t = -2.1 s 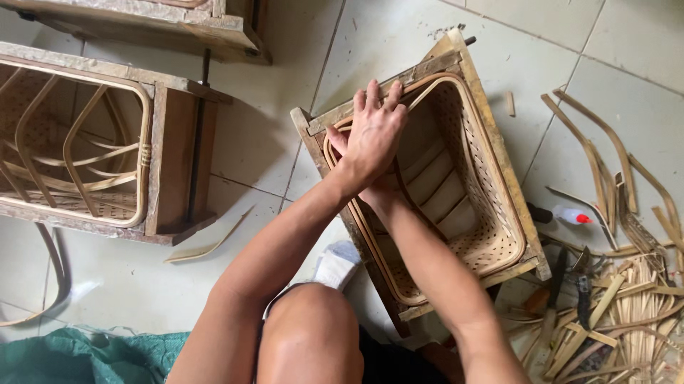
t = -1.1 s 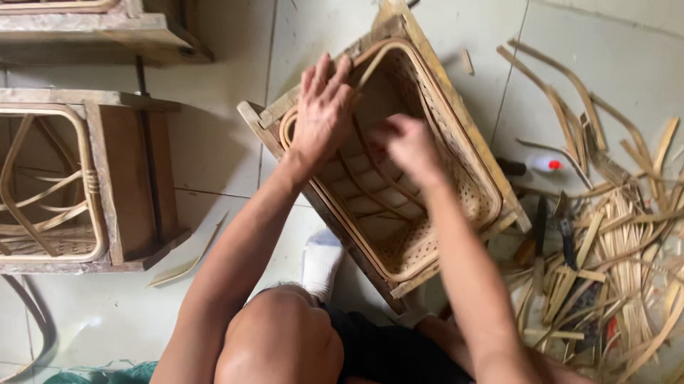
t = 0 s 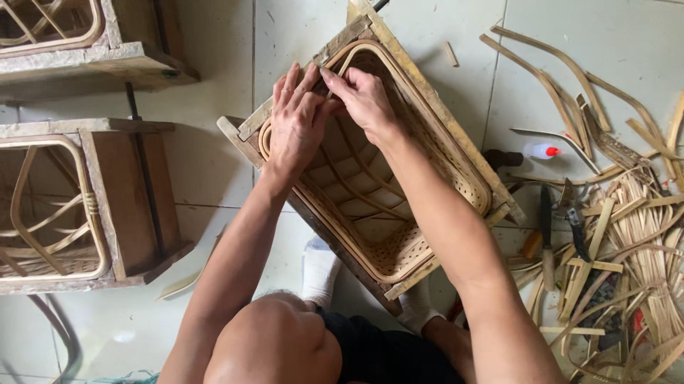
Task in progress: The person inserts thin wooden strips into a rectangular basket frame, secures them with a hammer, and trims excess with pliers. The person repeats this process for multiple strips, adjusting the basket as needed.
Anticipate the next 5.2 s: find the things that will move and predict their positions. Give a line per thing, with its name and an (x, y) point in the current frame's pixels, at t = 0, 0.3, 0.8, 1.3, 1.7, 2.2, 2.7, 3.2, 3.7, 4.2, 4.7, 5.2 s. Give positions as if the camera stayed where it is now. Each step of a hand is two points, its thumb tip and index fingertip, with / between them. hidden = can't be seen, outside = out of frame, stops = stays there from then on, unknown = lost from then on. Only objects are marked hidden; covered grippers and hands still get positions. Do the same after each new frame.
woven basket in rectangular wooden frame: (374, 162) (373, 157) (364, 158) (368, 161) (370, 161) (382, 165) (372, 158) (364, 154) (362, 155) (362, 162) stops
yellow-handled cutting pliers: (574, 219) (574, 219) (574, 219) (574, 219) (565, 207) (601, 237) (362, 134) (347, 124) (398, 127) (560, 240) (548, 237) (548, 237)
dark-bladed knife: (546, 237) (546, 237) (546, 237) (548, 224) (498, 241) stops
left hand: (330, 106)/(318, 103) (331, 102)/(321, 92) (322, 108)/(324, 104) (300, 118)/(307, 111) (304, 118)/(311, 107) (316, 100)/(316, 91) (311, 98)/(311, 89) (312, 100)/(309, 87) (312, 99)/(312, 85) (317, 97)/(312, 88) (314, 102)/(299, 93) (317, 106)/(311, 90)
right hand: (325, 74)/(332, 92) (328, 77)/(326, 87) (322, 87)/(328, 100) (536, 235)/(552, 221) (543, 218)/(569, 211) (606, 227)/(594, 225) (358, 161)/(360, 151) (353, 152)/(352, 122) (393, 154)/(384, 125) (540, 235)/(588, 218) (331, 74)/(334, 96) (324, 85)/(344, 63)

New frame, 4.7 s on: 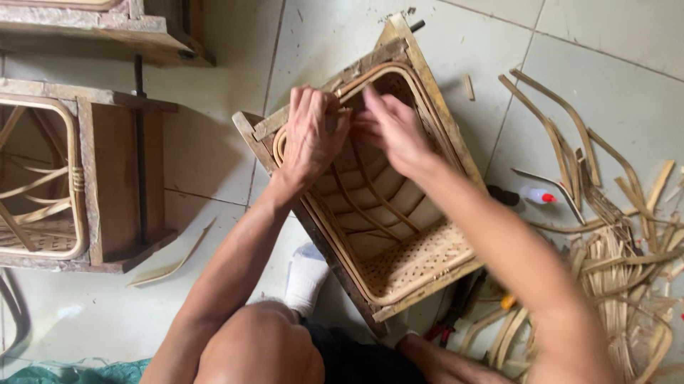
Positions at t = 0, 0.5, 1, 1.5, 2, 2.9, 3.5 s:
left hand: (345, 111)/(335, 101) (347, 116)/(347, 99) (349, 119)/(348, 105) (349, 119)/(347, 107) (353, 121)/(349, 110) (345, 116)/(347, 114) (336, 113)/(333, 116)
right hand: (369, 88)/(365, 109) (356, 96)/(379, 78) (359, 93)/(365, 86) (358, 93)/(373, 87) (396, 75)/(385, 79) (471, 126)/(473, 124) (491, 276)/(490, 275)

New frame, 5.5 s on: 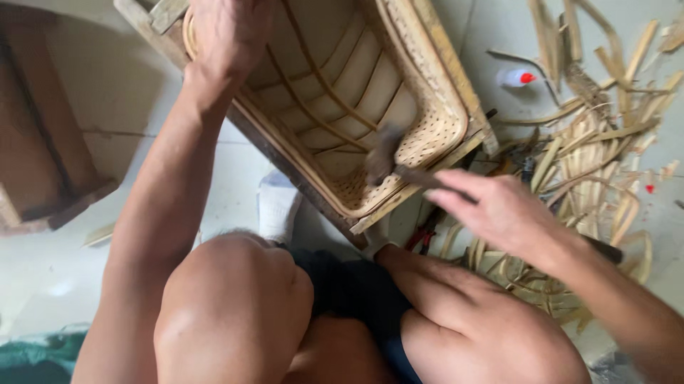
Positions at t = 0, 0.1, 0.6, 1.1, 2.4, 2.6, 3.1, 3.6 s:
dark-handled hammer: (417, 176) (397, 192) (463, 178) (439, 200) outside outside (506, 223) (466, 229)
right hand: (437, 197)/(431, 180) (414, 207)/(407, 190) (451, 203)/(453, 195) (441, 218)/(441, 201) outside outside (498, 225)/(506, 225) (465, 241)/(468, 241)

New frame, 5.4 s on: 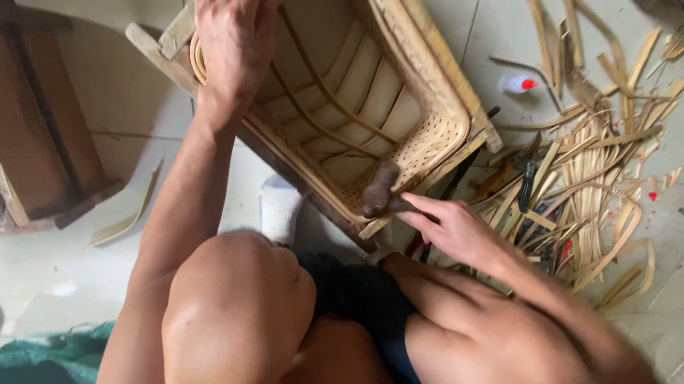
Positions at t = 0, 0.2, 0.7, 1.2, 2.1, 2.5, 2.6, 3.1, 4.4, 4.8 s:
woven basket in rectangular wooden frame: (329, 85) (329, 88) (324, 96) (326, 95) (342, 93) (345, 96) (345, 98) (352, 96) (362, 90) (359, 92)
dark-handled hammer: (398, 203) (506, 207) (479, 229) stops
left hand: (270, 3)/(265, 6) (273, 1)/(267, 12) (266, 12)/(254, 9) (269, 12)/(257, 11) (274, 10)/(263, 9) (268, 7)/(260, 8) (269, 6)/(262, 6) (280, 7)/outside (285, 7)/outside outside
right hand: (417, 218)/(408, 196) (492, 225)/(483, 221) (461, 226)/(465, 241) (338, 174)/(339, 161) (257, 137)/(251, 133) (256, 134)/(256, 133) (257, 137)/(252, 133) (410, 20)/(372, 18) (410, 39)/(376, 31) (407, 36)/(375, 29)

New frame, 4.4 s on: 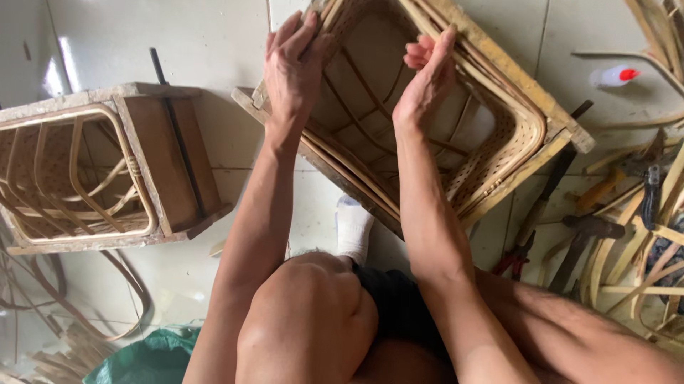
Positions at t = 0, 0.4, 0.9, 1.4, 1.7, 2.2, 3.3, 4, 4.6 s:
woven basket in rectangular wooden frame: (406, 101) (404, 104) (395, 111) (374, 113) (368, 114) (373, 113) (377, 123) (379, 122) (403, 118)
curved thin wooden strip: (652, 27) (652, 27) (652, 27) (652, 27) outside outside (418, 66) (421, 91) (361, 68)
left hand: (325, 41)/(311, 16) (320, 37)/(310, 15) (315, 38)/(309, 17) (303, 51)/(302, 34) (302, 51)/(283, 30) (295, 54)/(303, 30) (301, 53)/(298, 33) (302, 63)/(312, 28) (320, 75)/(286, 82)
right hand: (450, 42)/(420, 41) (446, 40)/(418, 39) (425, 41)/(403, 42) outside outside outside (344, 19)/outside (336, 55)/(325, 41) (517, 210)/(527, 198)

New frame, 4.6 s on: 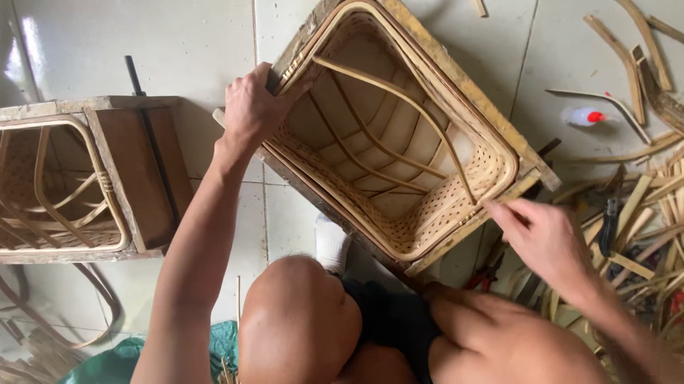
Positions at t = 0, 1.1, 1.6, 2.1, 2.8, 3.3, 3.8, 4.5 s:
woven basket in rectangular wooden frame: (387, 130) (328, 133) (363, 127) (371, 119) (360, 118) (332, 118) stops
dark-handled hammer: hidden (567, 256) (550, 119) (293, 162) (276, 137) (171, 129) (191, 75) (139, 48)
left hand: (309, 83)/(273, 87) (247, 158)/(237, 161) (259, 147)/(224, 148) (256, 135)/(232, 139) (255, 143)/(231, 139) (244, 136)/(220, 130) (243, 130)/(215, 123) (240, 121)/(213, 113)
right hand: (488, 221)/(497, 211) (543, 262)/(558, 254) (598, 132)/(554, 137) (301, 137)/(279, 160) (285, 132)/(282, 157) (204, 133)/(200, 110) (232, 77)/(251, 93) (196, 57)/(210, 52)

